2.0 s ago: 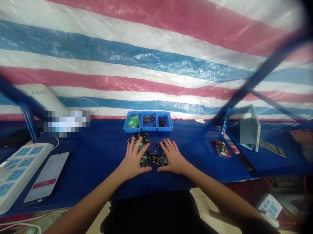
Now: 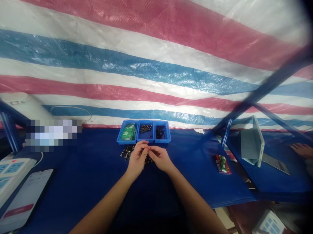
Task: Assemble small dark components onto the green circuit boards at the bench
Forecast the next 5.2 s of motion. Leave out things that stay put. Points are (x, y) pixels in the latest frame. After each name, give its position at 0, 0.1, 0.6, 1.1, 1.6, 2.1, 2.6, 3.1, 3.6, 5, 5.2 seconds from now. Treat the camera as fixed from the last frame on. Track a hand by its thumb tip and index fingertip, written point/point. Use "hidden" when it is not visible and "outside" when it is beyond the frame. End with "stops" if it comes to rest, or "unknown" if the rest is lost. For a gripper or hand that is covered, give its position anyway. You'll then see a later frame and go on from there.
tiny dark component: (149, 148) (150, 149) (145, 149) (148, 148) (148, 148) (148, 148) (148, 148) (148, 148) (148, 148) (161, 139) (163, 137)
right hand: (149, 152)/(146, 148) (149, 151)/(147, 150) (148, 150)/(146, 148) (151, 151)/(150, 147) (152, 151)/(149, 148) (151, 151)/(150, 147) (151, 151)/(150, 147) (151, 151)/(149, 146) (152, 151)/(150, 147) (162, 141)/(162, 140) (165, 140)/(165, 137)

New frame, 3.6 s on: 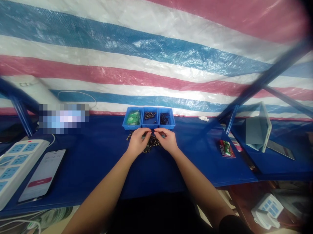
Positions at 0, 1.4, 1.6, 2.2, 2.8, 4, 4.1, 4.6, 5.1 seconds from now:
small green circuit board: hidden (166, 139) (166, 139) (165, 139) (164, 135) (154, 131) (154, 131) stops
tiny dark component: (153, 131) (165, 123) (167, 122) hidden hidden hidden hidden hidden hidden
right hand: (157, 133)/(155, 130) (167, 125)/(166, 124) (169, 123)/(169, 122) (166, 138)/(166, 134) (168, 134)/(168, 135) (160, 132)/(158, 131) (161, 131)/(159, 130) (159, 132)/(161, 132) (160, 130)/(160, 129)

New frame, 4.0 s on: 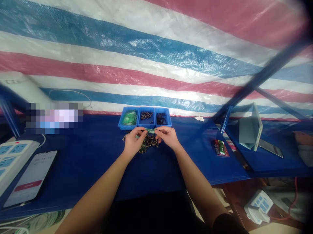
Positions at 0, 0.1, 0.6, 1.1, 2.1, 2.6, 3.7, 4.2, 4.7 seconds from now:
left hand: (146, 133)/(145, 130) (146, 133)/(145, 130) (146, 133)/(145, 130) (146, 132)/(144, 127) (144, 131)/(143, 130) (145, 132)/(144, 127) (146, 133)/(145, 131) (145, 132)/(143, 124) (149, 135)/(149, 134)

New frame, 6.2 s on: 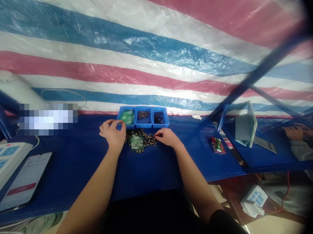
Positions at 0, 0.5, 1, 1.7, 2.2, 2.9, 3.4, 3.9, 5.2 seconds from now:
tiny dark component: (155, 136) (149, 131) stops
left hand: (124, 124)/(122, 123) (146, 136)/(148, 131) (148, 137)/(149, 135) (146, 136)/(147, 135) (147, 136)/(148, 132) (146, 135)/(147, 132) (146, 136)/(148, 134) (146, 135)/(147, 132) (146, 135)/(146, 131)
right hand: (157, 138)/(155, 137) (153, 134)/(151, 132) (152, 135)/(150, 133) (150, 136)/(149, 133) stops

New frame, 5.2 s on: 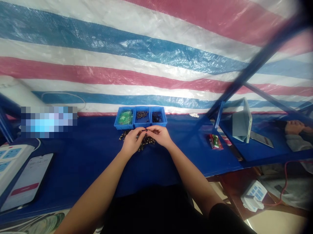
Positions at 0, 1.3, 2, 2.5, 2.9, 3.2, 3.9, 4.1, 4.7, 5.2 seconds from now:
tiny dark component: (146, 130) (146, 131) (151, 128) (154, 128) hidden hidden hidden hidden hidden hidden
tiny dark component: hidden hidden hidden hidden hidden (151, 133) (149, 127) (147, 131) stops
left hand: (144, 134)/(145, 130) (144, 133)/(145, 131) (138, 131)/(139, 129) (136, 130)/(137, 129) (136, 130)/(137, 129) (136, 130)/(137, 129) (144, 134)/(146, 130) stops
right hand: (148, 133)/(147, 129) (147, 134)/(146, 129) (152, 128)/(150, 126) (156, 129)/(154, 128) (154, 133)/(149, 132) (154, 134)/(151, 134) (153, 128)/(150, 126) (149, 129)/(150, 128) (147, 133)/(145, 129) (148, 131)/(146, 130)

